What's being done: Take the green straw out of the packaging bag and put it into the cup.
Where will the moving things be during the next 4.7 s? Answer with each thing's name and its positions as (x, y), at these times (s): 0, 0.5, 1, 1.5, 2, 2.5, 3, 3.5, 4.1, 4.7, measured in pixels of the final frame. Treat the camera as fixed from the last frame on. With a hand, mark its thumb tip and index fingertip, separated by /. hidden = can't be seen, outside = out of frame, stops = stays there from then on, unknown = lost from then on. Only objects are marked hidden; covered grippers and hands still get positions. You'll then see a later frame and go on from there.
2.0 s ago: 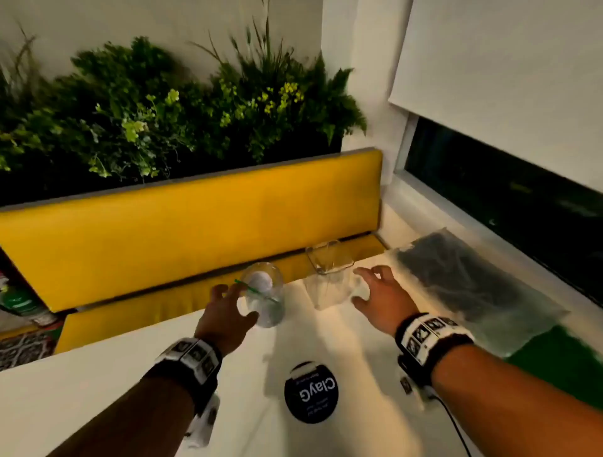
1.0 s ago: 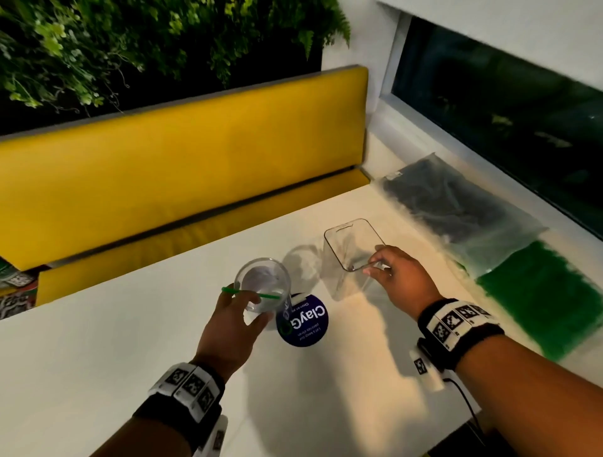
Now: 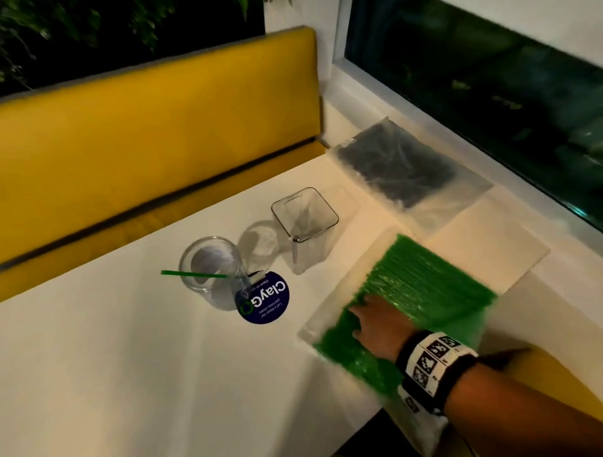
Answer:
clear zip bag for green straws: hidden hidden hidden hidden (278, 369) (282, 351) (288, 351) (285, 399) (262, 367) (222, 401)

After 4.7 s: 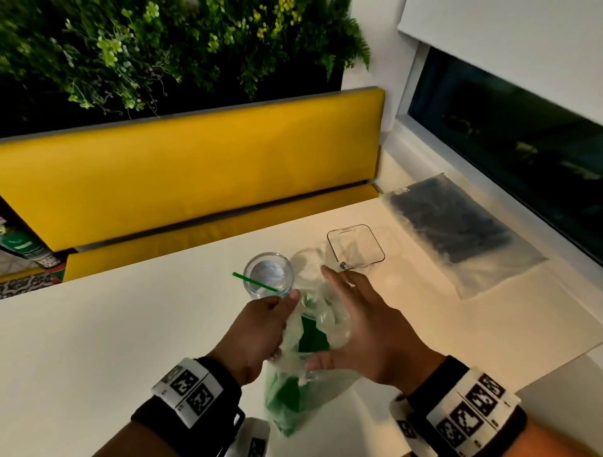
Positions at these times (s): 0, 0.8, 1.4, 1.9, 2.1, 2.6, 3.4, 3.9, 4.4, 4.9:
clear zip bag for green straws: (307, 363) (309, 350) (303, 347) (321, 367) (312, 365) (316, 367) (307, 371) (308, 360) (322, 370) (320, 381)
bunch of green straws: hidden hidden hidden (339, 336) (335, 332) (297, 285) (253, 267) stops
left hand: (294, 288)/(287, 317) (357, 338)/(355, 342) (340, 360)/(338, 343) (339, 336)/(338, 342) (331, 343)/(335, 331) (327, 290)/(323, 285) (268, 273)/(244, 239) (335, 350)/(334, 357) (342, 352)/(338, 350) (343, 362)/(343, 350)
right hand: (308, 365)/(320, 271) (341, 290)/(338, 317) (325, 325)/(332, 313) (347, 289)/(347, 304) (327, 291)/(329, 304) (338, 303)/(350, 315) (342, 307)/(353, 317) (336, 308)/(337, 311) (350, 312)/(347, 310) (350, 308)/(346, 312)

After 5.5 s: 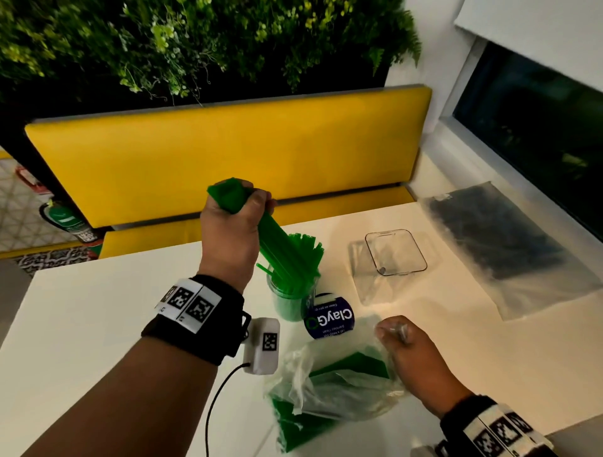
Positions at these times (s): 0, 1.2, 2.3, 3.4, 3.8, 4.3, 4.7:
clear zip bag for green straws: (332, 384) (331, 387) (327, 370) (297, 366) (297, 366) (297, 366) (315, 370)
bunch of green straws: hidden hidden (355, 351) (253, 228) (286, 257) hidden hidden
left hand: (260, 194)/(253, 191) (301, 248)/(303, 230) (350, 360)/(353, 356) (251, 195)/(249, 198) (299, 273)/(275, 229) (302, 247)/(305, 229) (332, 345)/(341, 354)
right hand: (378, 329)/(376, 332) (377, 330)/(376, 335) (360, 310)/(366, 314) (307, 291)/(306, 283) (306, 290)/(306, 285) (311, 299)/(311, 273) (334, 322)/(337, 327)

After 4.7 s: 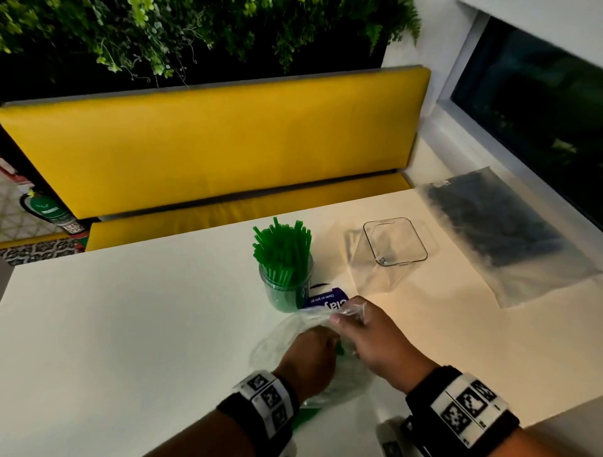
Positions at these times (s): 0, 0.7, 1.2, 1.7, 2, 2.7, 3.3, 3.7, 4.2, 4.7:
clear zip bag for green straws: (313, 366) (314, 388) (323, 380) (314, 368) (304, 360) stops
bunch of green straws: hidden hidden hidden (341, 341) (331, 317) (245, 225) (253, 220) (268, 221) hidden hidden
left hand: (330, 338)/(339, 347) (350, 390)/(337, 396) (344, 355)/(342, 360) (340, 358)/(336, 361) (344, 332)/(345, 325) (233, 189)/(226, 186) (261, 197)/(257, 199) (286, 207)/(280, 204) (317, 226)/(296, 172) (320, 243)/(304, 216)
right hand: (332, 315)/(335, 319) (339, 361)/(339, 365) (332, 337)/(336, 318) (351, 317)/(338, 314) (350, 309)/(329, 302) (313, 287)/(307, 268) (313, 286)/(304, 270) (307, 286)/(301, 268) stops

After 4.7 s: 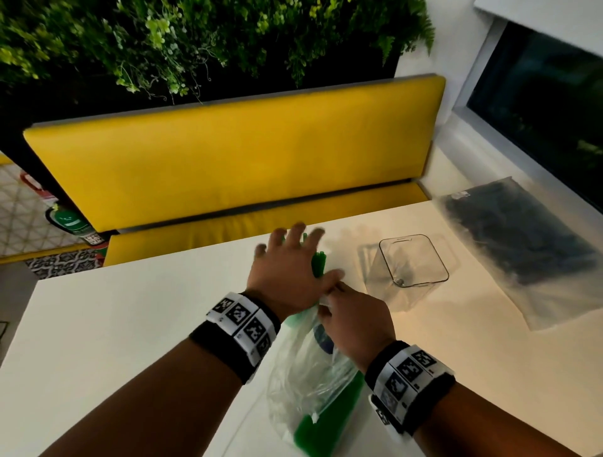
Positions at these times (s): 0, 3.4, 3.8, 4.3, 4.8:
clear zip bag for green straws: (316, 386) (323, 374) (356, 380) (329, 385) (329, 397)
bunch of green straws: hidden (332, 369) (327, 350) (330, 346) (239, 272)
left hand: (335, 265)/(318, 236) (339, 367)/(351, 359) (355, 353)/(355, 342) (351, 357)/(348, 351) (261, 249)/(255, 242)
right hand: (319, 305)/(317, 289) (360, 344)/(362, 341) (399, 352)/(403, 346) (345, 322)/(334, 291) (330, 329)/(331, 314)

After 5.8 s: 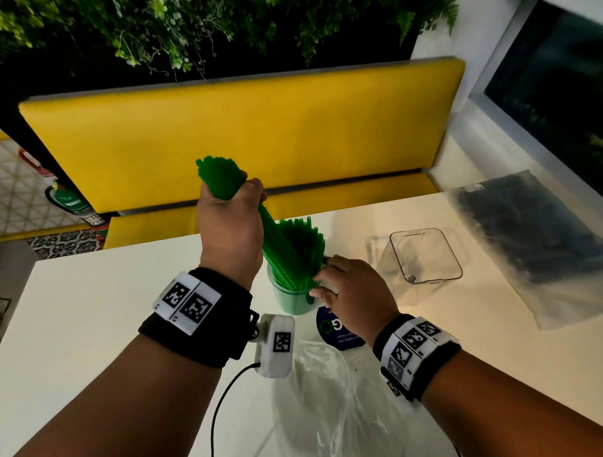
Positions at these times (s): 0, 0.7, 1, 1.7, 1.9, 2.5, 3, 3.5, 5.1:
bunch of green straws: (259, 224) (259, 225) (255, 235) (270, 247) (279, 248) hidden hidden hidden hidden
single green straw: hidden hidden hidden hidden (307, 288) (316, 294) (316, 292) (283, 297) hidden
left hand: (257, 182)/(246, 176) (255, 186)/(251, 190) (263, 207)/(265, 208) (291, 241)/(272, 212) (301, 249)/(270, 216) (304, 237)/(306, 219) (319, 295)/(314, 311) (292, 298)/(297, 296) unknown
right hand: (315, 292)/(318, 284) (302, 282)/(321, 286) (310, 276)/(316, 285) (304, 282)/(311, 272) (302, 304)/(313, 287) (317, 274)/(308, 271) (317, 275)/(311, 269) (309, 276)/(311, 274) unknown

